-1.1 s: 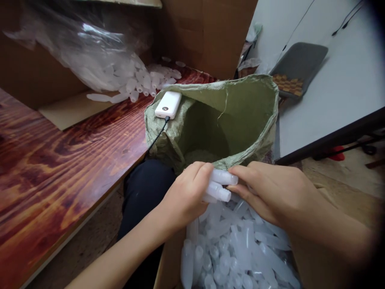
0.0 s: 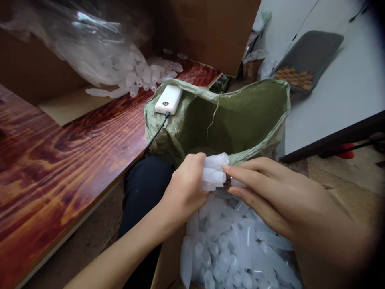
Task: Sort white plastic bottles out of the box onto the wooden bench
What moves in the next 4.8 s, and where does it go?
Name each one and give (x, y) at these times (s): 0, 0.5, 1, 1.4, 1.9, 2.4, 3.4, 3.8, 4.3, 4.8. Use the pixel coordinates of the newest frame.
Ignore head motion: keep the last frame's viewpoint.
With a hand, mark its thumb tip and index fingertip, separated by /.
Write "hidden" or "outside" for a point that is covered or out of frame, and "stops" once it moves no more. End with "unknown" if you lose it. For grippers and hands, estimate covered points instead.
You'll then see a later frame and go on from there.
bunch of white plastic bottles: (213, 172) (215, 173) (216, 173) (215, 173) (212, 172) (215, 175) (205, 166) (204, 166) (209, 171) (217, 177)
clear plastic cap: hidden hidden hidden hidden hidden hidden (243, 185) (233, 175) (222, 184) hidden
left hand: (209, 179)/(208, 165) (210, 181)/(211, 165) (204, 180)/(210, 162) (202, 181)/(208, 162) (203, 180)/(207, 164) (203, 183)/(209, 165) (205, 175)/(199, 154) (213, 177)/(203, 158) (218, 183)/(207, 164) (215, 189)/(210, 166)
right hand: (235, 189)/(223, 176) (231, 189)/(220, 176) (226, 189)/(233, 182) (239, 216)/(224, 181) (233, 205)/(223, 178) (224, 192)/(227, 183) (234, 177)/(235, 173) (235, 181)/(222, 165) (226, 191)/(220, 185) (225, 195)/(234, 202)

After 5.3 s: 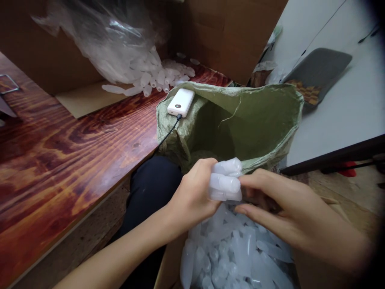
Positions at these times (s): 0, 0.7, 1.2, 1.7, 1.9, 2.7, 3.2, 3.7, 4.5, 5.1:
bunch of white plastic bottles: (224, 180) (224, 180) (223, 175) (223, 125) hidden hidden hidden hidden hidden hidden
white plastic bottle: hidden hidden hidden hidden hidden hidden hidden hidden (194, 140) (201, 145)
white plastic bottle: hidden hidden hidden hidden hidden hidden hidden hidden (204, 159) (207, 169)
handful of clear plastic caps: hidden hidden hidden hidden hidden hidden hidden hidden (228, 176) (250, 173)
left hand: (224, 191)/(220, 169) (226, 192)/(221, 172) (218, 182)/(216, 162) (225, 147)/(220, 109) (233, 147)/(227, 117) (204, 223)/(204, 201) (204, 223)/(205, 207) (212, 218)/(211, 203) (216, 155)/(207, 147) (218, 155)/(209, 151)
right hand: (236, 204)/(235, 194) (233, 201)/(232, 197) (228, 194)/(236, 194) (310, 171)/(306, 167) (306, 169)/(299, 172) (224, 250)/(213, 226) (219, 261)/(211, 242) unknown

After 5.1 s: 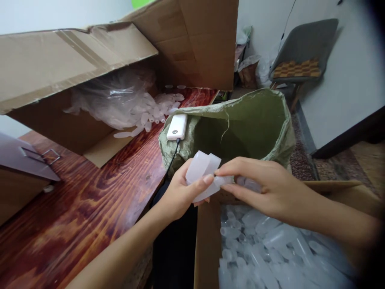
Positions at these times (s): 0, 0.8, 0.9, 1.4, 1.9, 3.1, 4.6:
white plastic bottle: (197, 167) (198, 168) (198, 167) (200, 165) (201, 166) (213, 173) (203, 179)
white plastic bottle: (209, 189) (208, 196) (209, 194) (210, 197) (211, 199) hidden hidden
handful of clear plastic caps: (247, 184) (245, 190) (256, 191) hidden hidden (263, 192) (237, 187)
left hand: (213, 174)/(208, 170) (215, 173)/(210, 175) (215, 173)/(209, 175) (216, 172)/(211, 178) (217, 174)/(214, 179) (225, 184)/(221, 173) (209, 162)/(205, 174)
right hand: (226, 184)/(216, 177) (222, 189)/(225, 197) (231, 191)/(223, 188) (255, 205)/(228, 193) (244, 205)/(224, 195) (238, 198)/(234, 184) (226, 190)/(229, 184)

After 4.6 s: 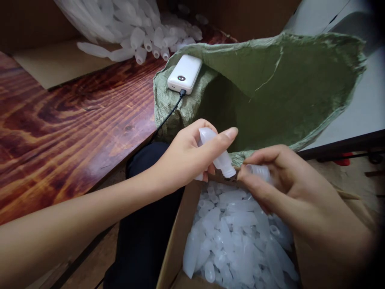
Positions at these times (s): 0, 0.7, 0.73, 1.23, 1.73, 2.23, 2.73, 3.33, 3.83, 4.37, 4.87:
white plastic bottle: (217, 151) (223, 139) (221, 137) (234, 140) (236, 158) (235, 165) (236, 168) (193, 131) (66, 109) (77, 113) (77, 113)
white plastic bottle: hidden (199, 175) (198, 174) (194, 182) (198, 186) (196, 191) hidden hidden (109, 153) (92, 143) (84, 138)
handful of clear plastic caps: (259, 173) (257, 164) (256, 164) (275, 171) (290, 181) (331, 209) (320, 217) (308, 178) (315, 175) (317, 223) (270, 179)
left hand: (239, 130)/(219, 145) (236, 120)/(226, 157) (233, 119)/(225, 157) (241, 122)/(234, 154) (251, 147)/(225, 175) (247, 148)/(221, 177) (248, 149)/(223, 178) (200, 109)/(179, 145) (95, 117)/(98, 113) (218, 240)/(208, 227) (86, 149)/(71, 143)
right hand: (241, 173)/(244, 166) (235, 164)/(244, 150) (234, 165)/(242, 150) (245, 161)/(247, 149) (261, 171)/(256, 152) (276, 201)/(254, 157) (257, 200)/(253, 168) (271, 159)/(262, 156) (285, 157)/(286, 156) (287, 161)/(280, 205) (263, 179)/(239, 172)

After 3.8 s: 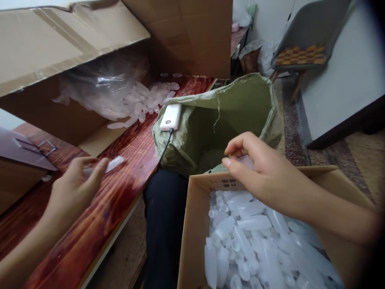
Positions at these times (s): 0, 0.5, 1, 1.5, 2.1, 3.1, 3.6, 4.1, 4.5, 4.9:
white plastic bottle: (134, 184) (124, 182) (117, 181) (106, 190) stops
white plastic bottle: hidden hidden hidden (156, 186) (191, 230) (197, 260) (112, 179) (108, 180) stops
handful of clear plastic caps: (245, 163) (251, 195) (227, 174) (239, 193) hidden hidden (240, 208) (224, 202) (216, 198) (212, 220)
left hand: (120, 168)/(122, 165) (234, 246)/(223, 235) (119, 187)/(111, 186) (160, 183)/(158, 175) (192, 195)/(178, 254) (188, 239)/(192, 253) (107, 189)/(103, 189) (228, 283)/(216, 270) (219, 258)/(223, 223) (192, 218)/(201, 224)
right hand: (223, 157)/(227, 156) (219, 160)/(227, 189) (214, 175)/(210, 175) (217, 189)/(203, 185) (226, 239)/(206, 245) (204, 250)/(233, 266) (212, 190)/(219, 197) (206, 205)/(210, 206) (212, 201)/(207, 199) (212, 224)/(201, 225)

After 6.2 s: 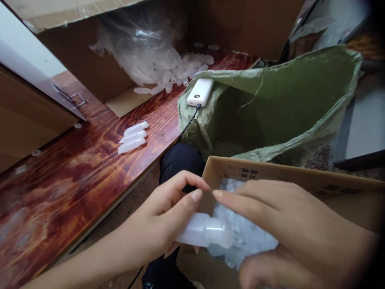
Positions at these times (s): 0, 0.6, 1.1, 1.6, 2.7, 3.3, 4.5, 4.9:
white plastic bottle: (202, 230) (157, 167) (122, 154) stops
white plastic bottle: hidden hidden hidden hidden (207, 204) (211, 212) (192, 209) (187, 216)
handful of clear plastic caps: hidden hidden hidden (234, 184) (240, 194) (240, 209) (249, 192) (236, 216)
left hand: (209, 191)/(210, 193) (148, 168)/(153, 156) (122, 159)/(124, 148) (231, 256)/(217, 247) (217, 209)/(222, 198) (234, 221)/(228, 197) (209, 211)/(213, 204) (186, 194)/(183, 222)
right hand: (232, 262)/(214, 202) (217, 211)/(212, 212) (232, 235)/(219, 233) (220, 167)/(224, 179) (214, 170)/(215, 178) (213, 176)/(216, 189) (221, 165)/(225, 184) (225, 221)/(193, 200)

